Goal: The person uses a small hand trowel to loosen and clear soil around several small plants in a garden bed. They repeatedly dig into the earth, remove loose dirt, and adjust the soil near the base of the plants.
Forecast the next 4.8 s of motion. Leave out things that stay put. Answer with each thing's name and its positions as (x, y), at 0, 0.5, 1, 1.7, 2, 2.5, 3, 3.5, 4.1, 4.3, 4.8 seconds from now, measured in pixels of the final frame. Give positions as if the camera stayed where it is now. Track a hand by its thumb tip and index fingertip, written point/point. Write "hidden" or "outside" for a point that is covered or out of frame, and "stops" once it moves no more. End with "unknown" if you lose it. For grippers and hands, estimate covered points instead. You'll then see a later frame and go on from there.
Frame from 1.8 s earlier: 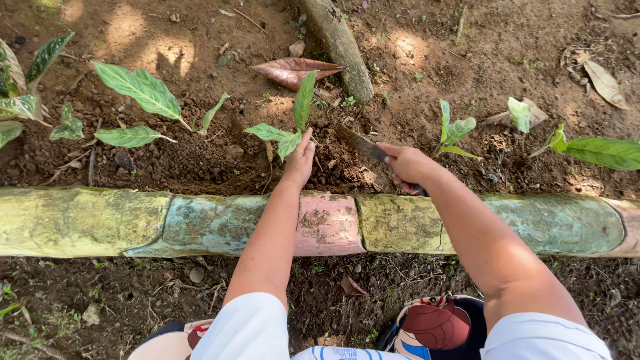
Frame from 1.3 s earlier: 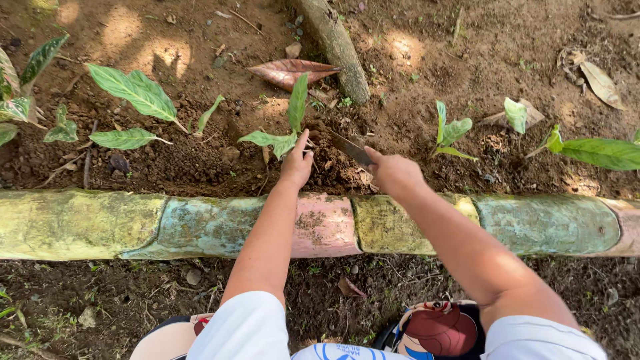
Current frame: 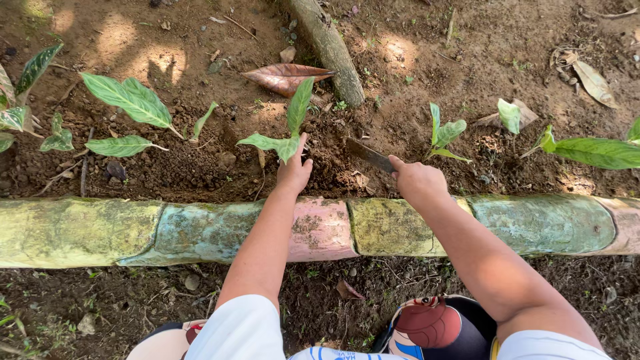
knife-like trowel with dark handle: (379, 160) (363, 158) (366, 148) (356, 144) (343, 134) (378, 146) (363, 156) (386, 175) (376, 167) (383, 187) (358, 181)
small three-leaf green seedling: (292, 133) (303, 134) (296, 136) (294, 131) (294, 132) (296, 133) (299, 132) (308, 136) stops
left hand: (310, 162)/(302, 131) (314, 164)/(305, 146) (309, 165)/(296, 146) (307, 165)/(303, 133) (307, 165)/(303, 133) (308, 163)/(305, 132) (306, 159)/(306, 135) (309, 158)/(306, 154) (306, 154)/(303, 154) (307, 156)/(304, 155) (295, 168)/(301, 163)
right hand: (394, 172)/(392, 156) (373, 171)/(372, 156) (382, 159)/(376, 144) (377, 155)/(370, 141) (357, 147)/(350, 131) (393, 156)/(386, 139) (385, 168)/(377, 150) (391, 189)/(389, 168) (392, 185)/(387, 162) (394, 198)/(391, 179) (389, 206)/(370, 181)

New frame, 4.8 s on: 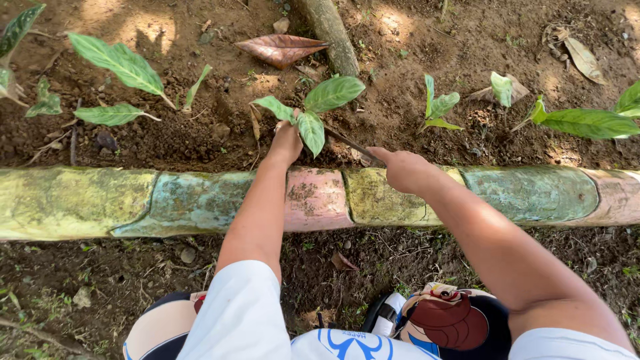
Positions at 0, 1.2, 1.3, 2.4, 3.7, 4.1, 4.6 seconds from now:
knife-like trowel with dark handle: (360, 149) (304, 167) (300, 166) (282, 167) (305, 163) (301, 166) (288, 162)
left hand: (295, 141)/(301, 137) (260, 152)/(266, 136) (260, 154)/(268, 140) (258, 156)/(263, 139) (268, 156)/(276, 147) (262, 158)/(276, 134) (261, 156)/(278, 138)
right hand: (391, 172)/(372, 149) (326, 167)/(314, 161) (322, 169)/(313, 164) (290, 178)/(290, 171) (313, 178)/(314, 172) (309, 178)/(311, 171) (295, 173)/(296, 167)

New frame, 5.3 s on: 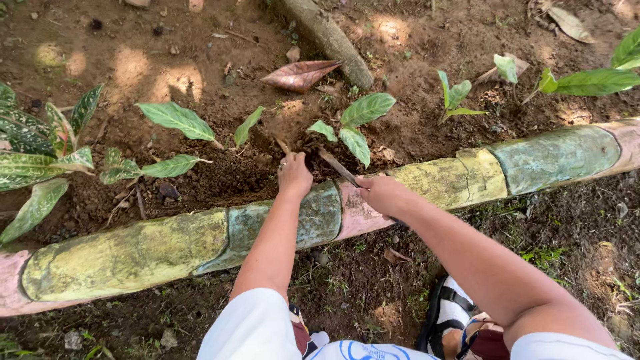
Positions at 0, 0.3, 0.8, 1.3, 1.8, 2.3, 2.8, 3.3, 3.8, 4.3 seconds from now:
knife-like trowel with dark handle: (348, 175) (332, 175) (379, 176) (400, 167) (426, 160) (393, 137) (374, 126) (388, 126) (411, 140) (410, 151)
left hand: (301, 171)/(301, 152) (302, 176)/(305, 151) (304, 175)/(307, 154) (309, 171)/(307, 152) (313, 169)/(296, 150) (321, 142)/(313, 136) (321, 129)/(327, 107) (323, 138)/(323, 125) (326, 132)/(310, 120) (326, 149)/(316, 131)
right hand: (358, 193)/(356, 184) (339, 192)/(338, 183) (396, 195)/(392, 183) (421, 181)/(415, 175) (438, 169)/(430, 162) (415, 149)/(399, 131) (396, 131)/(373, 115) (407, 137)/(395, 120) (432, 149)/(418, 134) (433, 163)/(413, 148)

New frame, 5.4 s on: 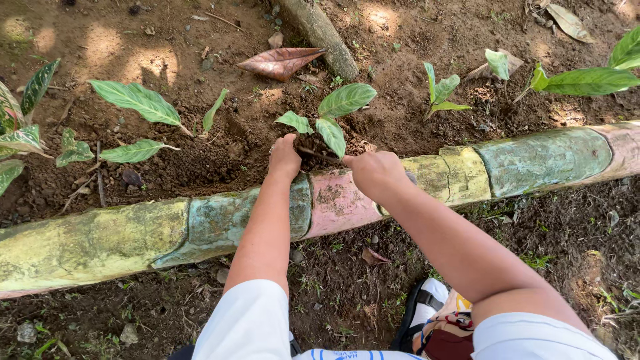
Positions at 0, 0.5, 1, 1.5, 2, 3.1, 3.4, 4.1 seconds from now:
knife-like trowel with dark handle: (328, 156) (348, 146) (363, 148) (343, 155) (398, 141) (392, 136) (378, 134) (367, 130)
small three-leaf green seedling: (322, 119) (322, 119) (322, 119) (322, 119) (321, 120) (317, 102) stops
left hand: (292, 154)/(293, 136) (293, 155)/(292, 126) (300, 145)/(286, 125) (286, 159)/(286, 133) (320, 150)/(297, 129) (312, 126)/(303, 121) stops
right hand: (364, 167)/(344, 156) (373, 156)/(353, 148) (395, 157)/(372, 156) (373, 164)/(352, 157) (418, 150)/(404, 136) (401, 139)/(391, 125) (393, 143)/(382, 127) (385, 140)/(373, 124)

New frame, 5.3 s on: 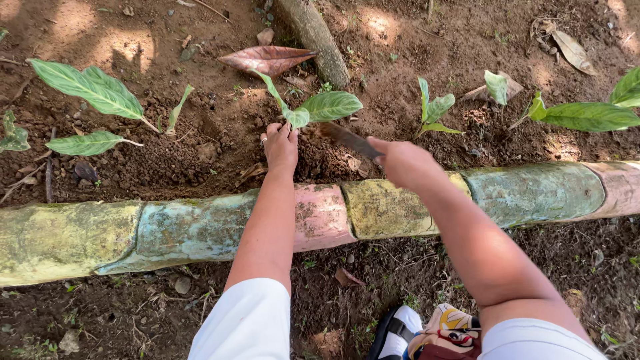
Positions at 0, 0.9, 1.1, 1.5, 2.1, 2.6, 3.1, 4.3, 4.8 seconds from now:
knife-like trowel with dark handle: (362, 146) (382, 151) (376, 149) (364, 156) (358, 144) (365, 137) (352, 147) (368, 159) (380, 177)
right hand: (385, 166)/(373, 144) (402, 168)/(390, 142) (392, 168)/(386, 144) (380, 173)/(369, 148) (367, 160)/(363, 137) (378, 152)/(369, 127) (370, 162)/(358, 140) (383, 170)/(374, 151) (383, 181)/(373, 170)

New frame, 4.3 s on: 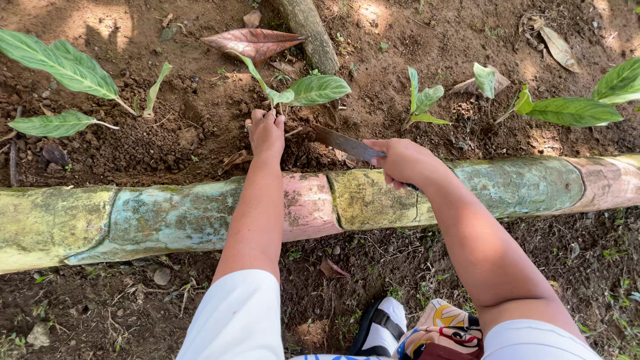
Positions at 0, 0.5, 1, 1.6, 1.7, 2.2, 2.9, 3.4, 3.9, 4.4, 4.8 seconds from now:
knife-like trowel with dark handle: (360, 150) (371, 169) (373, 153) (364, 140) (362, 137) (368, 153) (349, 172) (339, 167) (349, 156) (339, 172) (331, 165)
right hand: (375, 162)/(367, 142) (375, 174)/(365, 162) (391, 165)/(382, 145) (376, 153)/(372, 132) (374, 153)/(368, 131) (396, 166)/(375, 151) (371, 179)/(360, 174) (366, 180)/(356, 175) (373, 166)/(360, 161) (364, 184)/(353, 177) (358, 176)/(344, 168)

